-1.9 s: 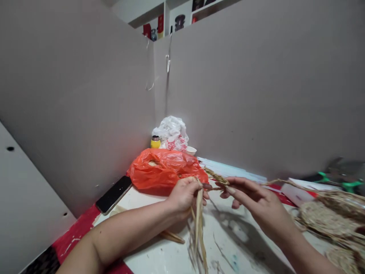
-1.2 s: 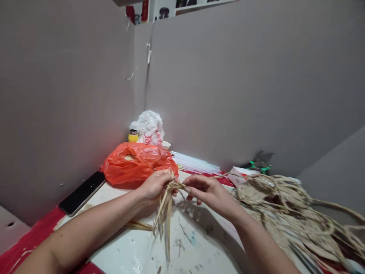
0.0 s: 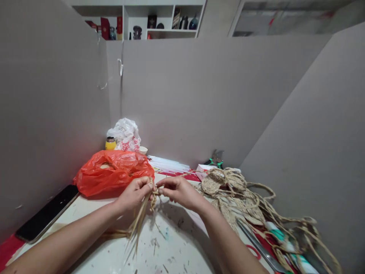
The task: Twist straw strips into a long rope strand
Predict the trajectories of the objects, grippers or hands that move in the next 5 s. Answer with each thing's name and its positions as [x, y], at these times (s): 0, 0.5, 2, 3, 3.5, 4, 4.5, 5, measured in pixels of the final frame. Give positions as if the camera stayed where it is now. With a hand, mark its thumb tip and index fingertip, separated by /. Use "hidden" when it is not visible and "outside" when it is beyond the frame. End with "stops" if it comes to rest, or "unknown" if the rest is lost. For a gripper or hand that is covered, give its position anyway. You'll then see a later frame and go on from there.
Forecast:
braided straw rope with loose ends: [153, 194] [154, 196] [166, 172] [209, 143] [151, 182] [157, 184] [163, 181] [166, 173]
left hand: [156, 185]/[152, 192] [158, 190]/[156, 197] [148, 179]/[148, 185] [146, 182]/[143, 188] [150, 187]/[148, 192] [156, 193]/[158, 195] [162, 187]/[158, 193] [164, 181]/[161, 185]
right hand: [160, 190]/[156, 191] [164, 197]/[165, 201] [201, 148]/[205, 153] [327, 30]/[351, 17] [198, 167]/[191, 160] [166, 178]/[166, 182] [170, 173]/[168, 178] [170, 173]/[166, 174]

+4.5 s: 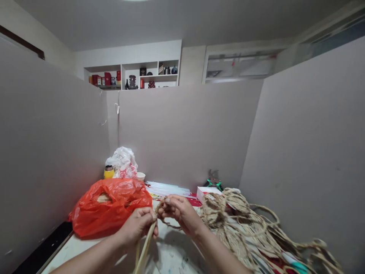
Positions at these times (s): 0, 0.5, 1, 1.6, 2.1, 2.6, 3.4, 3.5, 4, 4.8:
braided straw rope with loose ends: [159, 209] [161, 200] [156, 198] [156, 205] [163, 213] [168, 225] [166, 213] [167, 215] [169, 213] [166, 216]
left hand: [159, 215]/[155, 223] [161, 209]/[158, 214] [152, 198]/[150, 205] [154, 211]/[152, 221] [158, 226]/[164, 225] [160, 235]/[159, 239] [165, 219]/[168, 219] [166, 216]/[169, 217] [168, 218]/[170, 218] [165, 221]/[168, 223]
right hand: [164, 199]/[164, 205] [164, 199]/[160, 200] [166, 198]/[166, 202] [163, 204]/[162, 201] [162, 207]/[165, 215] [171, 217]/[175, 220] [168, 197]/[168, 201] [167, 196]/[168, 200] [167, 196]/[169, 199] [163, 219]/[164, 226]

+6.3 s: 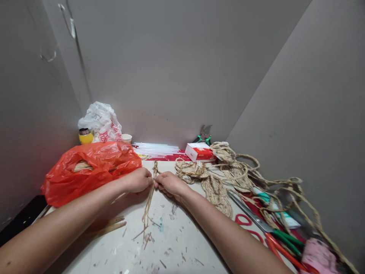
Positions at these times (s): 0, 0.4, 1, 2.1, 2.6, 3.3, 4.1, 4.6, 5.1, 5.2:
left hand: [153, 181]/[151, 189] [155, 203]/[155, 204] [158, 180]/[157, 186] [159, 180]/[155, 185] [160, 179]/[155, 184] [156, 192]/[157, 195] [158, 181]/[158, 189] [160, 181]/[156, 188] [159, 184]/[152, 186] [159, 184]/[152, 185]
right hand: [155, 180]/[158, 185] [155, 183]/[159, 185] [156, 183]/[159, 187] [156, 205]/[163, 213] [155, 177]/[158, 186] [156, 182]/[165, 187] [157, 184]/[160, 189] [162, 185]/[164, 192] [154, 200]/[160, 209] [155, 198]/[164, 209]

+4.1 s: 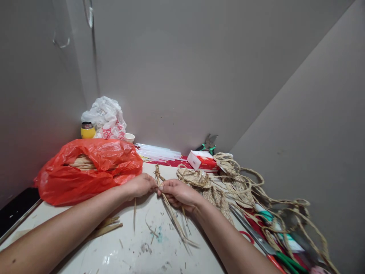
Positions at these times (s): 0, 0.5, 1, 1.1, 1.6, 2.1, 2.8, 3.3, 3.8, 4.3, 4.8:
left hand: [159, 185]/[159, 193] [161, 186]/[156, 192] [160, 188]/[153, 190] [160, 189]/[153, 189] [161, 188]/[157, 192] [156, 189]/[151, 196] [159, 184]/[158, 191] [160, 190]/[157, 196] [162, 189]/[153, 193] [163, 188]/[157, 191] [160, 190]/[153, 193]
right hand: [158, 188]/[160, 194] [163, 190]/[164, 198] [154, 205]/[159, 216] [156, 204]/[164, 216] [156, 183]/[159, 196] [156, 185]/[161, 192] [158, 186]/[160, 192] [161, 194]/[165, 201] unknown

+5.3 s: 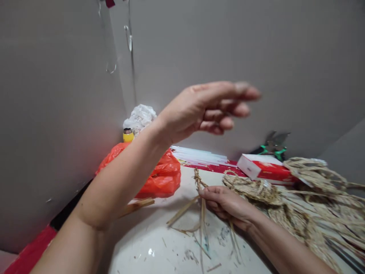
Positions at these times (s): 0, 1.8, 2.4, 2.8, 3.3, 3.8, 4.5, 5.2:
bunch of flat straw strips: [134, 206] hidden [161, 213] [161, 213] [149, 228] [178, 217] [189, 227] [191, 225]
right hand: [197, 192]/[211, 201] [199, 193]/[209, 198] [198, 192]/[208, 198] [197, 193]/[206, 198] [198, 193]/[207, 197] [197, 191]/[204, 196] stops

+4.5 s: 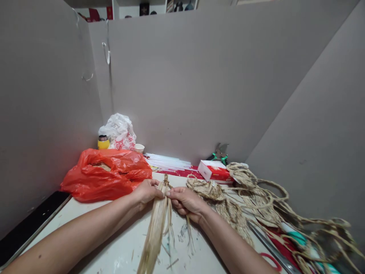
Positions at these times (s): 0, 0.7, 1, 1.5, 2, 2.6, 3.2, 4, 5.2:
bunch of flat straw strips: [154, 231] [156, 229] [157, 228] [153, 189] [128, 190] [110, 191] stops
single straw strip: hidden hidden hidden hidden [161, 237] [164, 238] [158, 239] [149, 243] [152, 242]
left hand: [166, 198]/[164, 189] [165, 198]/[160, 184] [165, 199]/[161, 184] [146, 157]/[145, 140] unknown
right hand: [165, 195]/[172, 198] [165, 194]/[172, 198] [166, 197]/[172, 201] [168, 198]/[171, 201] [168, 198]/[172, 201] [168, 195]/[173, 197] [166, 195]/[171, 198] [166, 195]/[171, 199] [165, 201]/[174, 207]

